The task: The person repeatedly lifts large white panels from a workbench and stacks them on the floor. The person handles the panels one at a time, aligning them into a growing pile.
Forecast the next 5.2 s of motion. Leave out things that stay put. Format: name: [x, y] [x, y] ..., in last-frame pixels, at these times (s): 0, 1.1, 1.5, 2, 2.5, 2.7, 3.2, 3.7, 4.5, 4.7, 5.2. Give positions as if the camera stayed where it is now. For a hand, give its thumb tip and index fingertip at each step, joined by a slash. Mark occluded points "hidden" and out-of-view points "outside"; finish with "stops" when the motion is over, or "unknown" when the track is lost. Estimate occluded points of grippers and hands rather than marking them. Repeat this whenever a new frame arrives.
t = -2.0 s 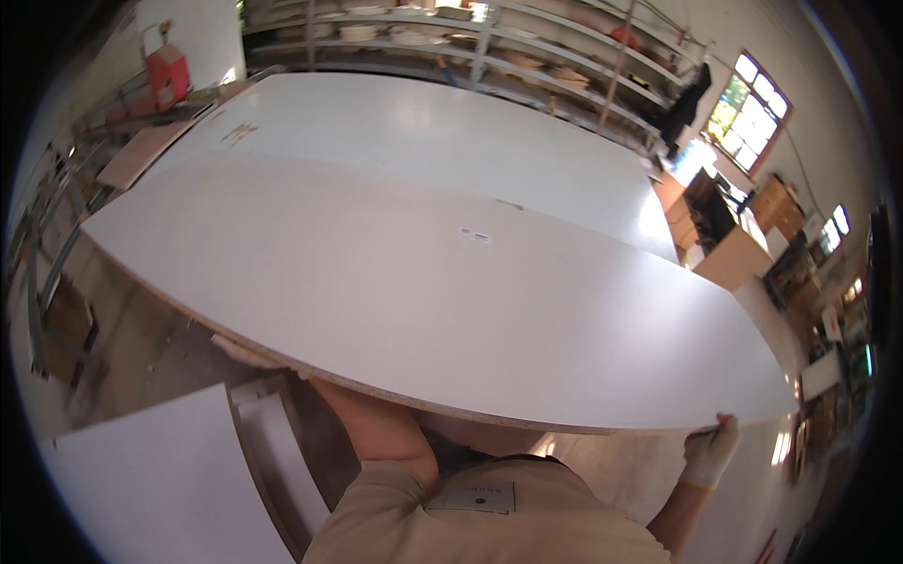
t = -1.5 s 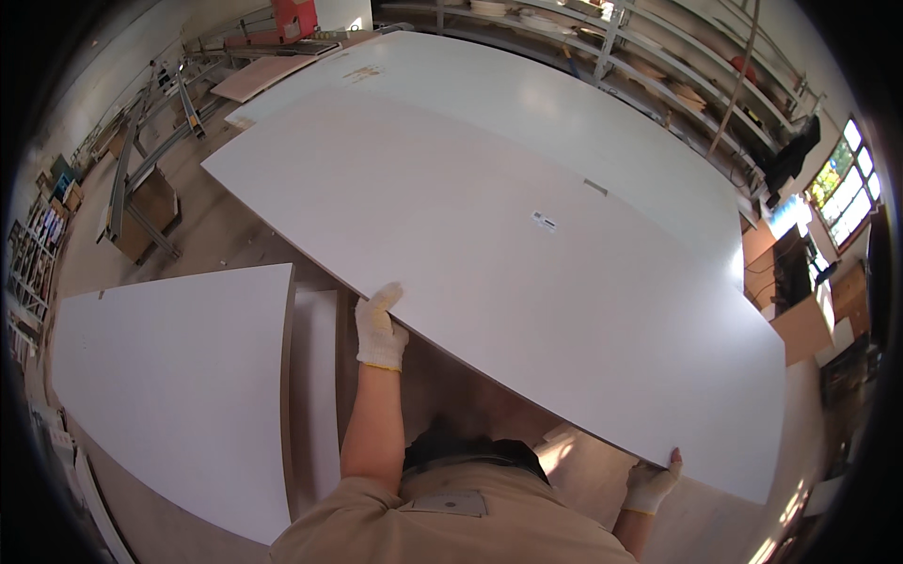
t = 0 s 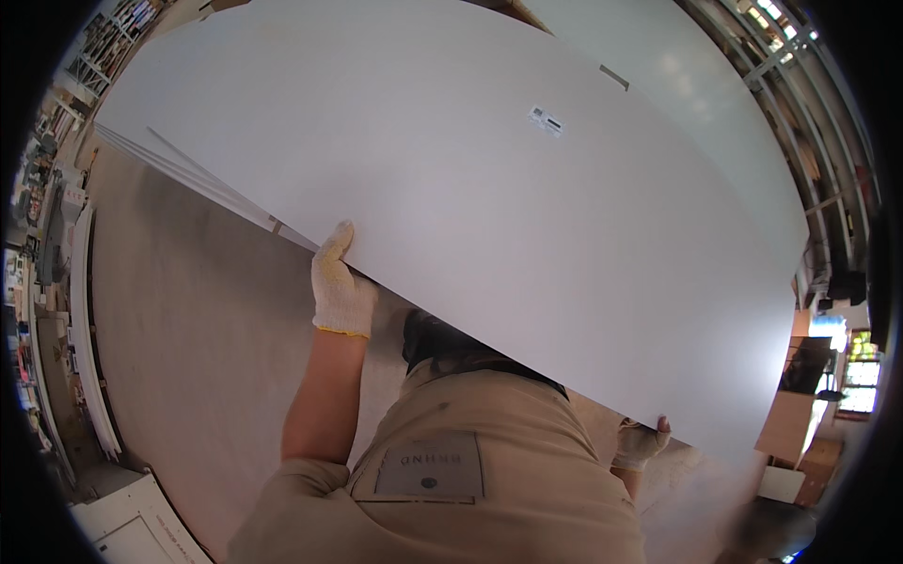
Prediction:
large white panel with label: [473, 183] [371, 52] [640, 70] [626, 65] outside outside [185, 19] [129, 54] [160, 17] [172, 16] [177, 56]
left hand: [346, 225]/[350, 215] [555, 345]/[557, 336] [623, 377]/[619, 372] [658, 388]/[657, 362] [562, 346]/[566, 333] [556, 323]/[551, 327] [622, 344]/[602, 328] [477, 267]/[492, 284] [220, 160]/[179, 163] [237, 168]/[187, 177] [222, 179]/[185, 211]
right hand: [663, 417]/[663, 390] [635, 417]/[616, 383] [795, 346]/[796, 343] [785, 313]/[789, 312] [766, 288]/[772, 274] [756, 272]/[759, 247] [666, 218]/[669, 175] [519, 119]/[537, 82] [464, 80]/[460, 42] [508, 8]/outside outside

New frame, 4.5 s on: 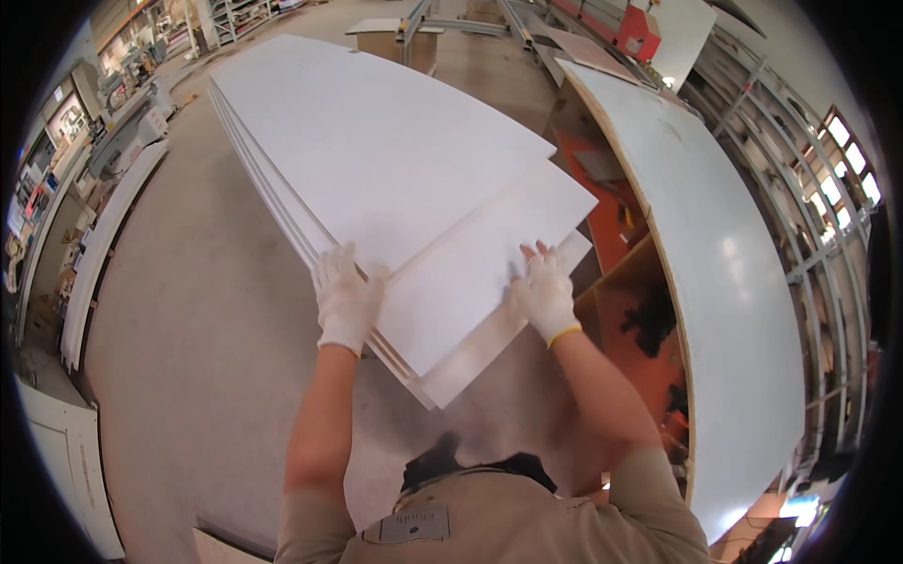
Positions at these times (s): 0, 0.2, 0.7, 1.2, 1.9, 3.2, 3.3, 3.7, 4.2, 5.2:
large white panel with label: [367, 134] [369, 130] [352, 149] [345, 137] [355, 131] [366, 130] stops
left hand: [379, 265]/[349, 245] [378, 267]/[341, 249] [370, 270]/[331, 268] [316, 274]/[295, 265] [338, 283]/[307, 277] [378, 220]/[352, 209] stops
right hand: [518, 277]/[526, 251] [561, 235]/[566, 218] [532, 133]/[533, 134] [502, 148]/[516, 151] [491, 173]/[501, 159] [666, 337]/[690, 312] stops

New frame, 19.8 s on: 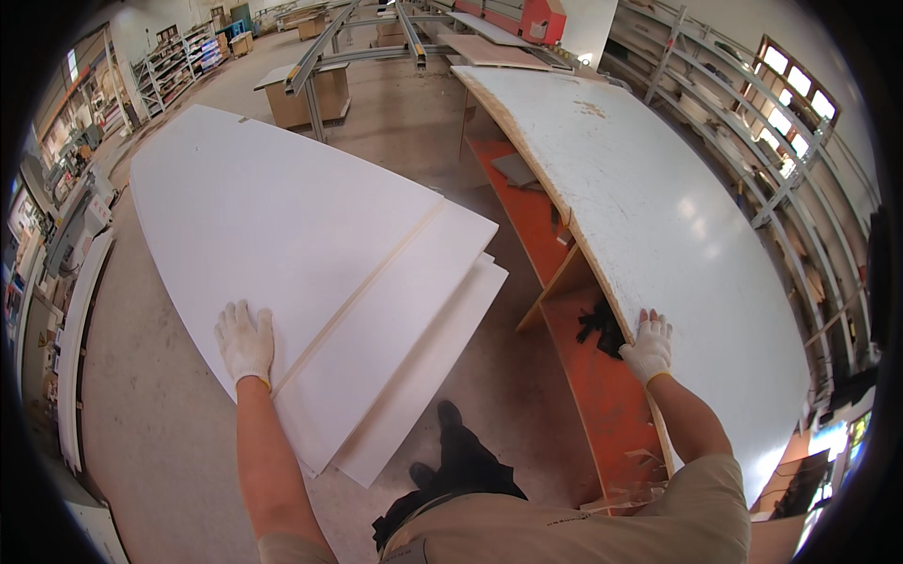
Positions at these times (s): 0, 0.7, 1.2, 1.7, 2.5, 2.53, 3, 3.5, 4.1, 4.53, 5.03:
narrower white panel with label: [485, 30] [485, 30] [485, 30] [485, 30] [485, 30] [485, 30] [485, 30] [485, 30] [653, 115] [663, 125] [649, 225]
right hand: [625, 348]/[650, 312] [625, 348]/[650, 312] [624, 348]/[650, 311] [623, 347]/[650, 311] [621, 351]/[647, 314] [621, 351]/[647, 314] [612, 360]/[635, 328] [610, 365]/[623, 339] [634, 228]/[646, 216] [645, 267]/[658, 256] [703, 368]/[707, 349]

